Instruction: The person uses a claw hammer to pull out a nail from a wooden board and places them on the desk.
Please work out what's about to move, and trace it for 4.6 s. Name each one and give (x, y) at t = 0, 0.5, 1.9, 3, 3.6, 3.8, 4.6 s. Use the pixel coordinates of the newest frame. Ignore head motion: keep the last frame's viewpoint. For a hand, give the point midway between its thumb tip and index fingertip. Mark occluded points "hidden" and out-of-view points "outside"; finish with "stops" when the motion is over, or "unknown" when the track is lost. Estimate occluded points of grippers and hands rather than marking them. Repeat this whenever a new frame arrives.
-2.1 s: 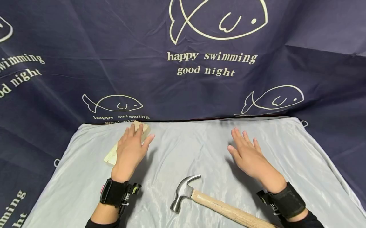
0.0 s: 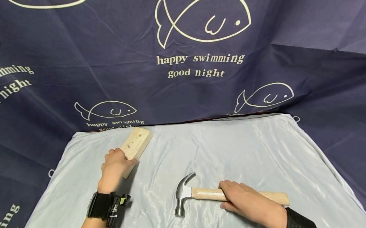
claw hammer with wooden handle: (216, 194) (224, 188) (235, 180) (229, 174) (222, 176) (220, 176) (215, 175)
light wooden board with holes: (133, 148) (132, 151) (159, 154) (176, 155) (181, 146) stops
left hand: (126, 160) (120, 171) (145, 173) (163, 164) (189, 162) (191, 161) (185, 164)
right hand: (220, 204) (230, 195) (241, 188) (235, 183) (226, 182) (224, 182) (216, 180)

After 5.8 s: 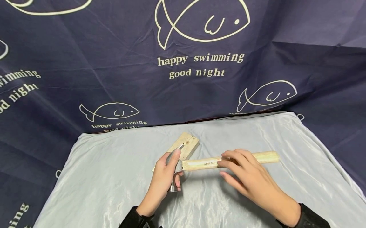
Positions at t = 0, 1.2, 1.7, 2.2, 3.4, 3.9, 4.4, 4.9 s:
claw hammer with wooden handle: (212, 163) (206, 152) (210, 153) (212, 154) (218, 158) (217, 159) (213, 156) (205, 148)
light wooden board with holes: (183, 144) (183, 144) (183, 144) (183, 144) (183, 144) (175, 158) stops
left hand: (178, 156) (173, 153) (178, 159) (181, 160) (158, 159) (153, 169) stops
right hand: (219, 170) (235, 139) (243, 128) (250, 131) (258, 123) (257, 122) (250, 114) (233, 103)

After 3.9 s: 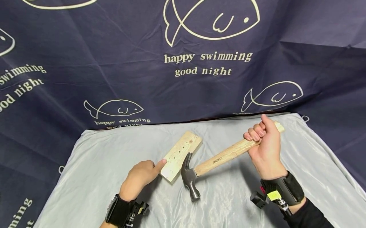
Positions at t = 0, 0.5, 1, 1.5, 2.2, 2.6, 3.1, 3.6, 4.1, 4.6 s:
claw hammer with wooden handle: (222, 159) (218, 155) (211, 147) (203, 139) (200, 136) (201, 136) (200, 135) (190, 133) (180, 130) (174, 128)
left hand: (157, 167) (157, 167) (157, 167) (156, 169) (157, 171) (161, 168) (166, 170) stops
right hand: (263, 122) (258, 113) (240, 102) (210, 88) (192, 87) (193, 86) (188, 84) (161, 88) (144, 98) (138, 102)

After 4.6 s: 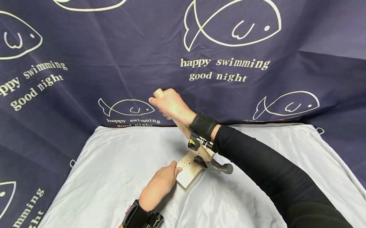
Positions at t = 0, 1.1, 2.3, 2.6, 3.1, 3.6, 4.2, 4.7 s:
claw hammer with wooden handle: (186, 131) (186, 131) (192, 131) (198, 133) (205, 136) (209, 135) (217, 136) (224, 137)
light wooden board with holes: (191, 165) (193, 165) (194, 164) (196, 164) (197, 165) (195, 165) (196, 163) (198, 164)
right hand: (153, 103) (154, 99) (163, 95) (173, 93) (185, 95) (192, 97) (208, 98) (223, 98)

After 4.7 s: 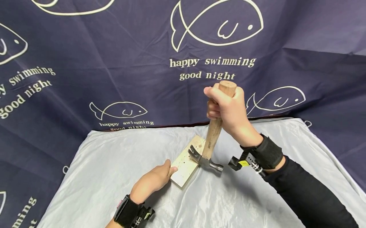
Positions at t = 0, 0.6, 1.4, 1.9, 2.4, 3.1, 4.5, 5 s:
claw hammer with wooden handle: (213, 134) (220, 134) (227, 135) (229, 135) (230, 138) (227, 144) (230, 151) (235, 153)
light wooden board with holes: (188, 161) (190, 162) (191, 164) (193, 166) stops
small metal nail: hidden hidden (194, 152) (195, 153) (193, 158) (188, 159) (192, 168) (187, 159)
left hand: (171, 167) (171, 170) (171, 171) (169, 172) (172, 165) (186, 166) (186, 172) (184, 166)
right hand: (210, 96) (228, 97) (242, 95) (245, 95) (247, 96) (242, 106) (242, 110) (244, 113)

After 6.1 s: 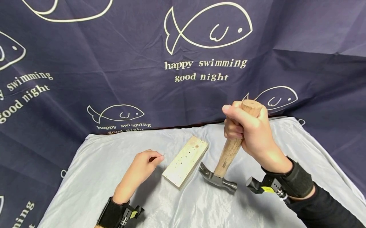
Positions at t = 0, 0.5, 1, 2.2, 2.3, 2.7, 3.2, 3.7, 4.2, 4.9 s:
claw hammer with wooden handle: (229, 153) (231, 152) (233, 152) (230, 153) (230, 154) (226, 156) (219, 159) (211, 161) (205, 162) (201, 160)
small metal nail: (162, 155) (146, 156) (147, 162) hidden hidden hidden hidden (146, 171) stops
left hand: (161, 160) (144, 160) (144, 168) (147, 166) (149, 165) (156, 163) (174, 158) (201, 159) (212, 166) (210, 172)
right hand: (233, 117) (234, 118) (235, 118) (235, 119) (235, 119) (232, 121) (224, 123) (212, 127) (204, 131) (197, 131)

